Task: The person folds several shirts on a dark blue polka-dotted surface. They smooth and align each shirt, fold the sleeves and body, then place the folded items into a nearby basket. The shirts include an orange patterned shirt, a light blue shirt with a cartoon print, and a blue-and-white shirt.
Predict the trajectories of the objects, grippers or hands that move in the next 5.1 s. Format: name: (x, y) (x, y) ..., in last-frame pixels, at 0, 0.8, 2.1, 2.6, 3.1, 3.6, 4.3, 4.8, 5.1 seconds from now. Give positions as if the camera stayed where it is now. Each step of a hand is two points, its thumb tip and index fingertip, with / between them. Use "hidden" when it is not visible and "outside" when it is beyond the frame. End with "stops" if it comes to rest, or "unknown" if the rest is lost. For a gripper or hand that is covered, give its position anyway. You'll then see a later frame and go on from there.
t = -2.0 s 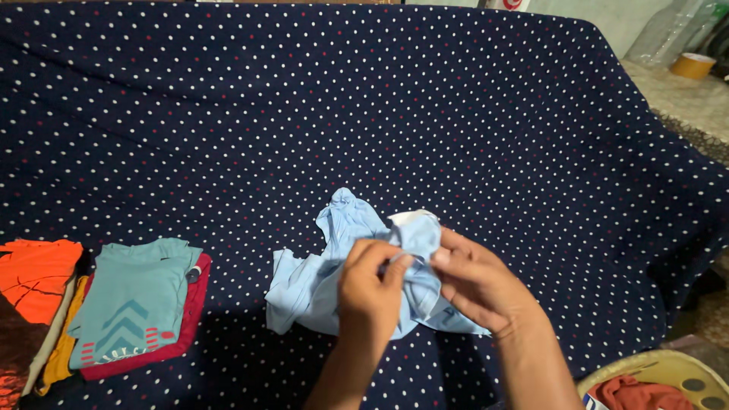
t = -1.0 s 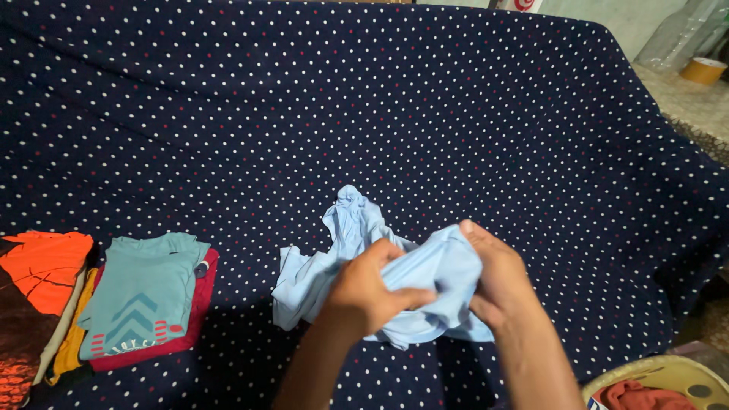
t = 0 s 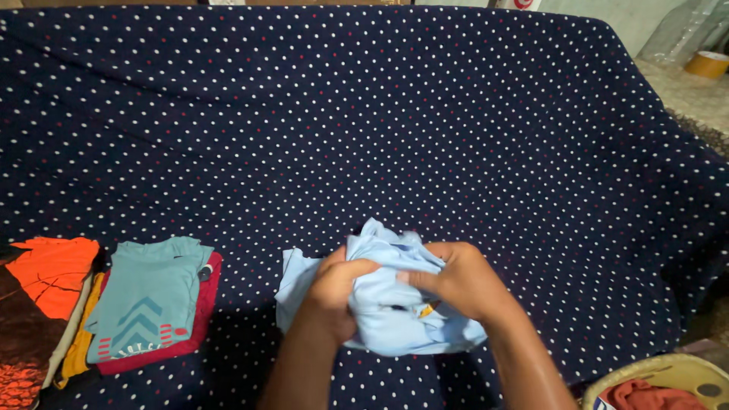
light blue cartoon-print shirt: (385, 294) (399, 300) (406, 306) (404, 308) (404, 316) (410, 314) (412, 313) (398, 308) (393, 305)
left hand: (373, 263)/(389, 244) (379, 271)/(381, 256) (355, 261)/(375, 257) (380, 281)/(372, 234) (386, 267)/(393, 256) (405, 274)/(414, 265) (406, 279)/(423, 277) (389, 267)/(407, 255) (383, 273)/(397, 246)
right hand: (406, 281)/(405, 270) (433, 249)/(422, 239) (458, 239)/(443, 244) (445, 247)/(421, 247) (424, 281)/(416, 260) (432, 260)/(420, 239) (432, 239)/(414, 238) (448, 227)/(439, 250) (449, 229)/(441, 250)

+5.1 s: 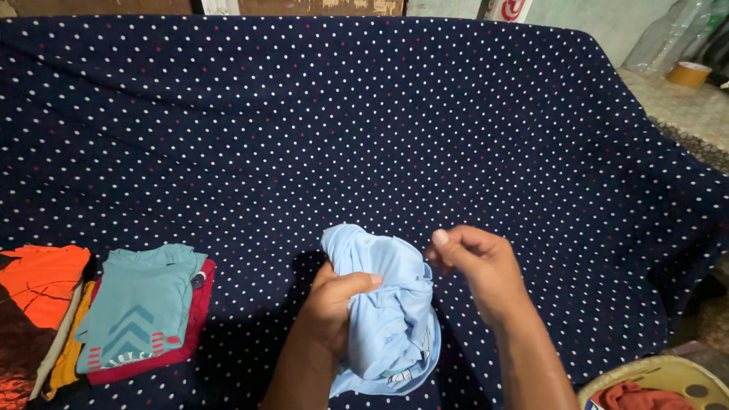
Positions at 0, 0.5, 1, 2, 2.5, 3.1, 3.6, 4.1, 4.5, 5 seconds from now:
light blue cartoon-print shirt: (385, 310) (390, 305) (388, 294) (386, 315) (367, 312) (369, 317) (375, 312) (376, 306) (375, 303) (406, 282)
left hand: (375, 278)/(389, 251) (398, 286)/(401, 251) (350, 260)/(364, 244) (374, 299)/(374, 293) (350, 252)/(370, 244) (363, 273)/(372, 252) (371, 278)/(393, 251) (362, 282)/(372, 238) (367, 278)/(363, 233) (318, 243)/(324, 224)
right hand: (440, 233)/(433, 255) (414, 257)/(402, 257) (504, 224)/(513, 207) (469, 216)/(454, 227) (381, 302)/(376, 304) (396, 275)/(389, 248) (402, 273)/(391, 259) (391, 302)/(382, 297) (425, 261)/(414, 257) (538, 230)/(558, 206)

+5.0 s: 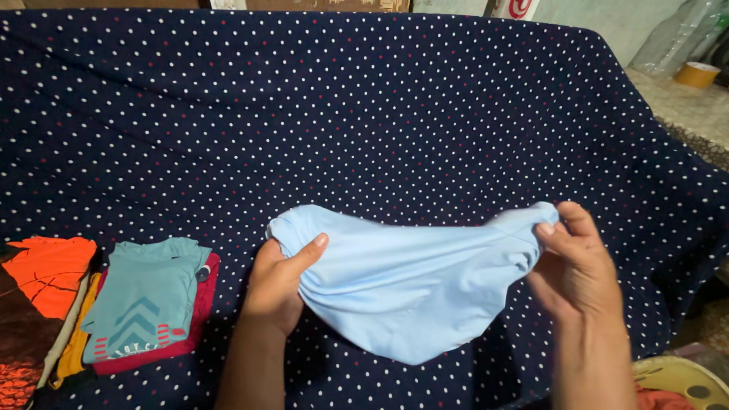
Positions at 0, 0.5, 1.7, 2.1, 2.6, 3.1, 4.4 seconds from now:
light blue cartoon-print shirt: (408, 279) (402, 265) (419, 279) (411, 248) (396, 297) (370, 293) (351, 290)
left hand: (321, 239)/(327, 221) (281, 229)/(290, 220) (385, 308)/(385, 312) (212, 211)/(193, 206) (361, 256)/(347, 221) (341, 255)/(353, 227) (299, 218)/(303, 202)
right hand: (540, 230)/(560, 206) (604, 218)/(609, 214) (580, 216)/(585, 213) (610, 206)/(619, 208) (479, 233)/(483, 212) (419, 305)/(419, 280) (423, 256)/(415, 250)

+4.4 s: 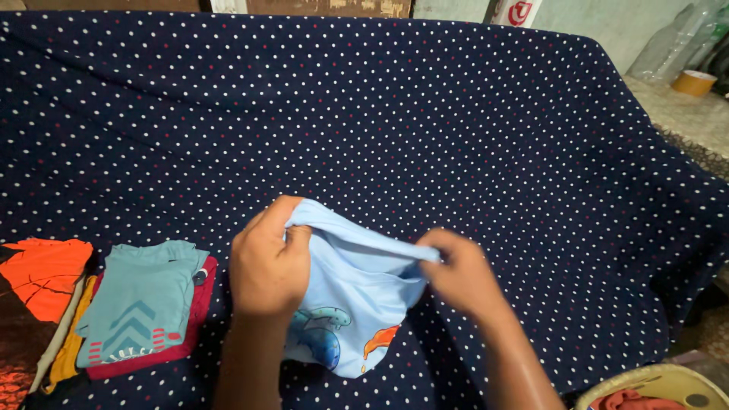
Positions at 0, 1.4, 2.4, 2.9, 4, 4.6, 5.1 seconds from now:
light blue cartoon-print shirt: (351, 290) (403, 288) (402, 222) (293, 284) (340, 267) (325, 231) (268, 231)
left hand: (300, 218)/(305, 203) (336, 255)/(324, 254) (401, 154)/(399, 116) (256, 205)/(275, 211) (345, 162)/(370, 151) (212, 70)/(232, 52) (228, 71)/(250, 53)
right hand: (423, 258)/(415, 252) (507, 213)/(494, 224) (412, 271)/(408, 239) (411, 263)/(433, 247) (398, 264)/(392, 239) (497, 234)/(492, 226) (387, 294)/(389, 294)

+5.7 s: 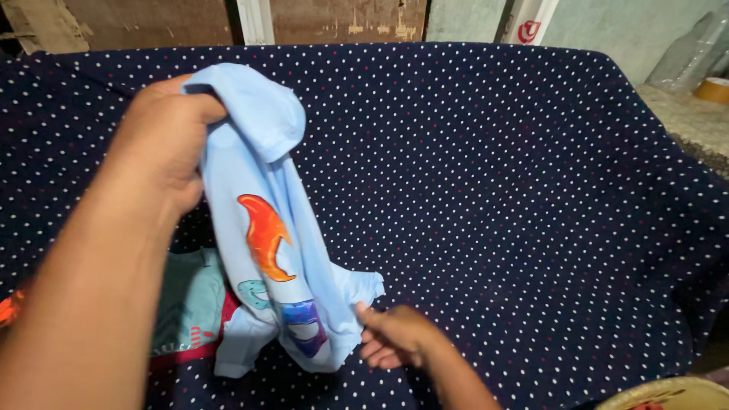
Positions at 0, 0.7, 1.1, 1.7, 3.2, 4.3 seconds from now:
light blue cartoon-print shirt: (279, 239) (293, 259) (292, 282) (314, 304) (355, 252) (370, 289)
left hand: (235, 102)/(256, 81) (221, 149)/(238, 125) (247, 200)/(264, 183) (297, 275)/(289, 218) (242, 288)/(250, 271) (274, 300)/(258, 304)
right hand: (363, 305)/(371, 339) (413, 251)/(401, 254) (371, 274)/(370, 295) (433, 229)/(423, 226) (553, 260)/(556, 245) (479, 272)/(483, 280)

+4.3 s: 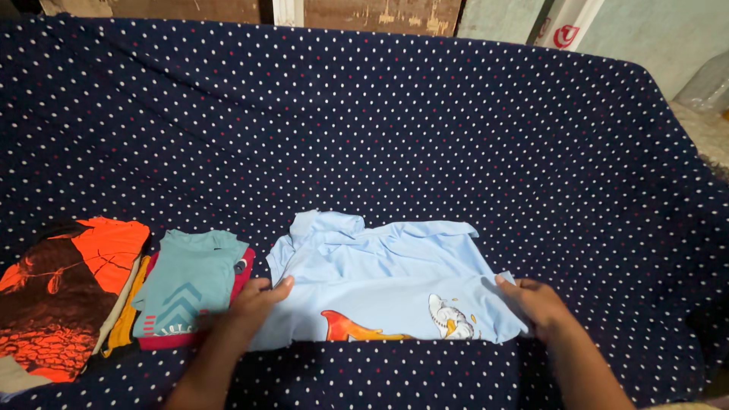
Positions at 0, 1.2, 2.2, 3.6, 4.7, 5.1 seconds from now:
light blue cartoon-print shirt: (387, 285) (396, 312) (391, 290) (383, 294) (386, 291) (394, 293)
left hand: (292, 286)/(274, 288) (316, 260)/(285, 225) (316, 229)/(288, 206) (308, 260)/(306, 257) (268, 328)/(272, 336) (303, 312)/(293, 277)
right hand: (499, 278)/(501, 287) (472, 264)/(490, 243) (487, 222)/(491, 207) (323, 280)/(325, 259) (347, 342)/(316, 332) (398, 295)/(397, 265)

